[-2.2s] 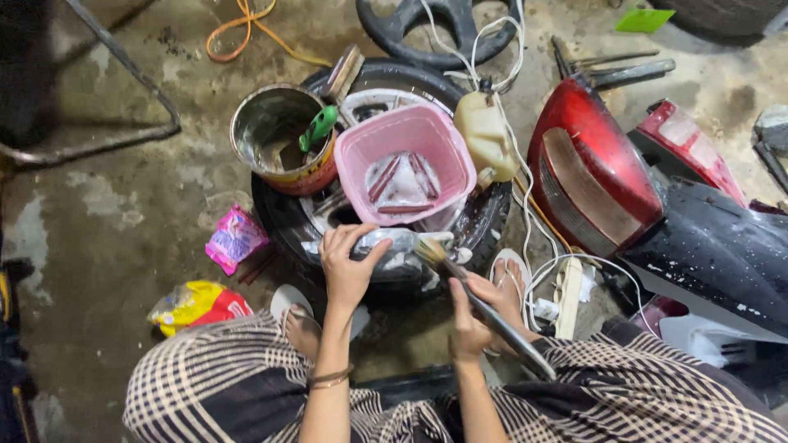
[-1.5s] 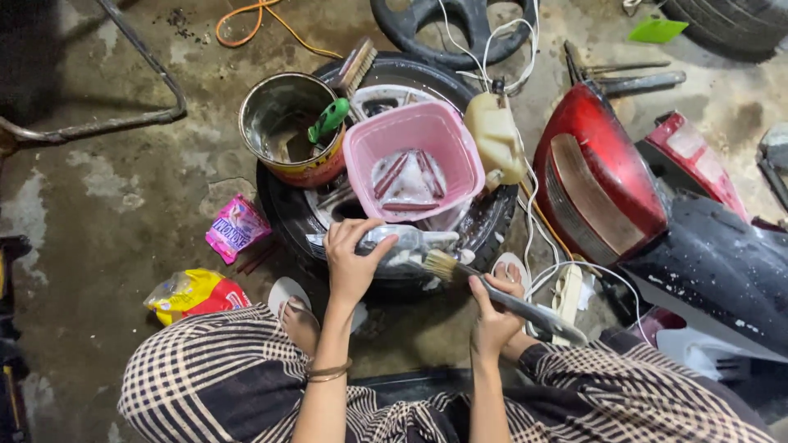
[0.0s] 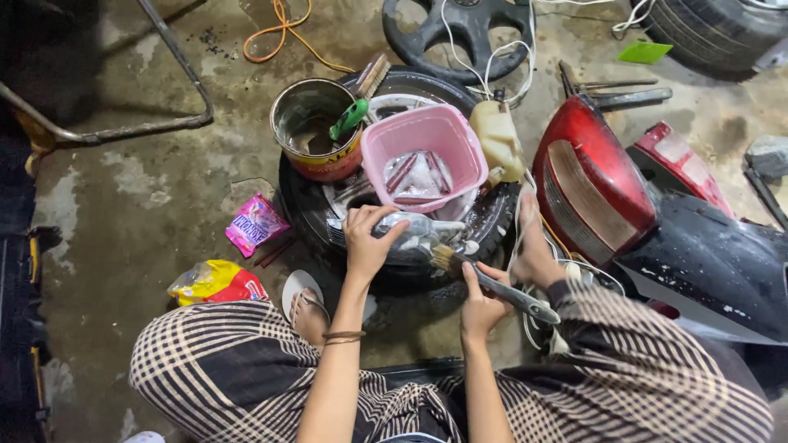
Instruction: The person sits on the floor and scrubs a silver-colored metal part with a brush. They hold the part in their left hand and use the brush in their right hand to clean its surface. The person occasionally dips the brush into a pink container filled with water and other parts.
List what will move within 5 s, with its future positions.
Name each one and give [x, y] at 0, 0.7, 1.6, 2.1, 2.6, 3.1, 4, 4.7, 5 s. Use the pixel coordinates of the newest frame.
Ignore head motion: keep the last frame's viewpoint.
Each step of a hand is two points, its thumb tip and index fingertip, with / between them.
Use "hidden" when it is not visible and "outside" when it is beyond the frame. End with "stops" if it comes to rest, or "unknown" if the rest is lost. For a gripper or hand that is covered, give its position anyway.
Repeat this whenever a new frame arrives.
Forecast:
paintbrush with dark handle: [495, 285] [495, 284] [492, 284] [480, 279] [512, 263] [511, 244] [496, 232] [504, 244] [513, 241]
right hand: [466, 264]/[481, 266] [464, 264]/[479, 266] [460, 263]/[474, 263] [449, 266]/[462, 263] [482, 252]/[495, 250] [473, 239]/[486, 233] [458, 235]/[470, 229] [463, 242]/[475, 236] [476, 240]/[484, 234]

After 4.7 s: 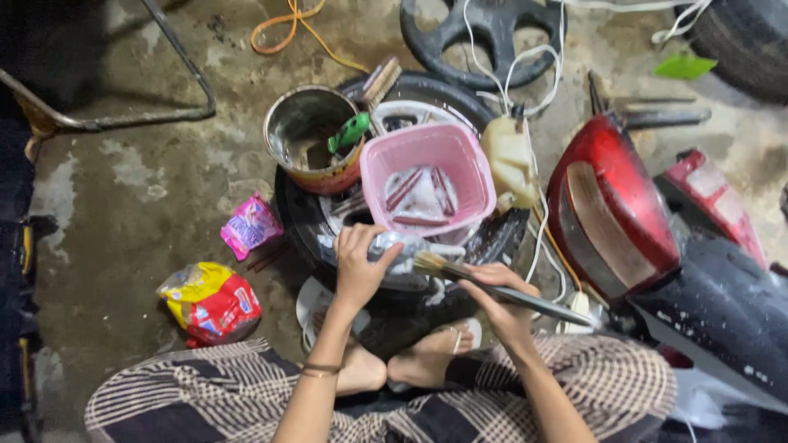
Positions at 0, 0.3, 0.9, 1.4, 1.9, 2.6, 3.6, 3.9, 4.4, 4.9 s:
paintbrush with dark handle: [502, 290] [513, 286] [502, 274] [497, 296] [483, 295] [478, 308] [485, 307] [485, 308] [506, 298] [478, 312]
right hand: [458, 283]/[471, 278] [473, 280]/[482, 275] [472, 266]/[479, 262] [461, 274]/[471, 271] [457, 279]/[464, 278] [447, 293]/[451, 293] [453, 293]/[459, 293] [453, 288]/[458, 290] [479, 269]/[478, 276] [455, 294]/[451, 301]

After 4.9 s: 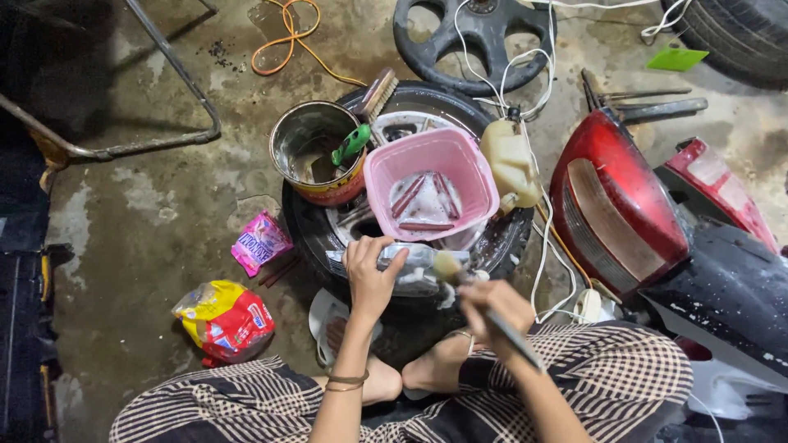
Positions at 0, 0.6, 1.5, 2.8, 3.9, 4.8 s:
paintbrush with dark handle: [489, 313] [498, 325] [510, 288] [509, 285] [481, 304] [500, 286]
right hand: [465, 296]/[462, 304] [462, 296]/[466, 299] [474, 285]/[480, 282] [475, 276]/[478, 274] [453, 294]/[450, 296] [469, 279]/[472, 279]

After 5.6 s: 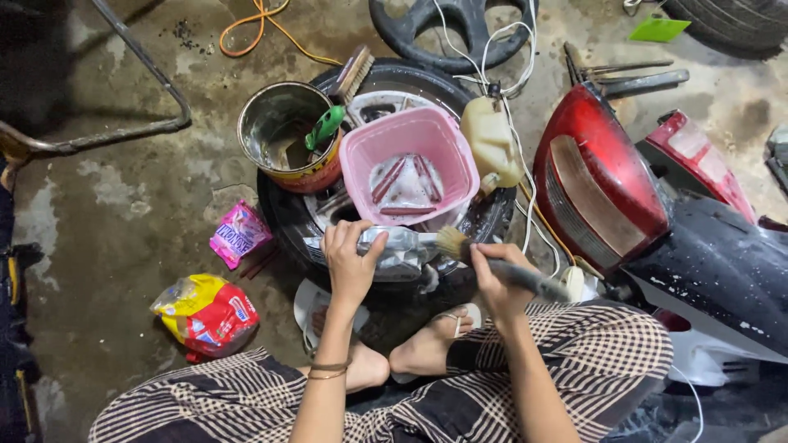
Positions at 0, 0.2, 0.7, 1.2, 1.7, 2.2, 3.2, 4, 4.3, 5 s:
paintbrush with dark handle: [504, 267] [480, 292] [466, 302] [454, 309] [476, 266] [482, 285] [474, 293] [470, 299] [477, 303] [467, 285]
right hand: [476, 247]/[478, 252] [446, 271]/[448, 275] [442, 276]/[441, 283] [435, 287]/[434, 292] [446, 262]/[446, 262] [446, 262]/[453, 265] [448, 280]/[446, 279] [439, 272]/[437, 275] [459, 274]/[457, 278] [438, 273]/[434, 272]

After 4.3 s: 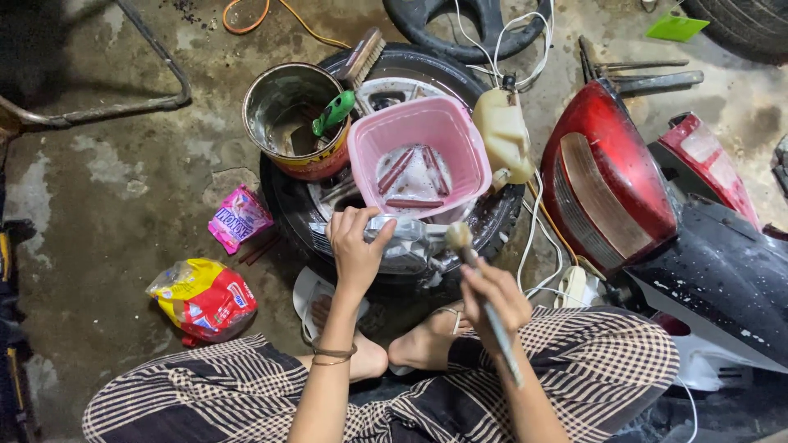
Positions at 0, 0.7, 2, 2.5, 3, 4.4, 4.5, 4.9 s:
silver ribbed metal cover: [394, 240] [393, 243] [394, 241] [391, 243] [392, 240] [312, 266] [322, 267] [329, 269]
paintbrush with dark handle: [485, 304] [473, 283] [469, 305] [484, 275] [490, 295] [454, 276] [445, 273] [410, 307]
left hand: [397, 223]/[380, 216] [396, 228]/[378, 220] [397, 225]/[379, 217] [391, 224]/[378, 220] [395, 235]/[378, 218] [288, 267]/[273, 270] [298, 267]/[284, 271] [309, 260]/[283, 244]
right hand: [467, 273]/[466, 277] [445, 270]/[441, 269] [448, 279]/[447, 283] [442, 262]/[449, 261] [465, 273]/[465, 277] [413, 257]/[434, 247] [408, 257]/[426, 249] [379, 287]/[378, 282]

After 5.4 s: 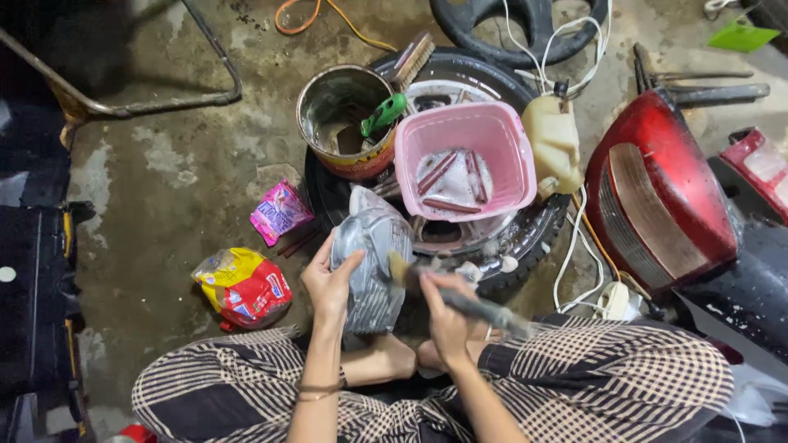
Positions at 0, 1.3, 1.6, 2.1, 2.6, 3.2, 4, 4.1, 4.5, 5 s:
silver ribbed metal cover: [372, 262] [380, 277] [381, 277] [383, 277] [382, 277] [386, 279] stops
paintbrush with dark handle: [458, 299] [457, 329] [471, 315] [491, 277] [455, 311] [451, 324] [480, 273] [454, 323] [460, 318] [481, 302]
left hand: [363, 251]/[335, 230] [374, 250]/[369, 227] [375, 243]/[362, 224] [381, 244]/[366, 223] [382, 243]/[367, 222] [383, 244]/[371, 225] [387, 244]/[368, 224] stops
right hand: [427, 276]/[424, 255] [426, 306]/[433, 288] [436, 290]/[442, 281] [460, 258]/[463, 246] [443, 294]/[444, 291] [419, 302]/[423, 290] [451, 250]/[455, 241] [432, 312]/[432, 306] [433, 296]/[435, 284] [451, 275]/[457, 270]

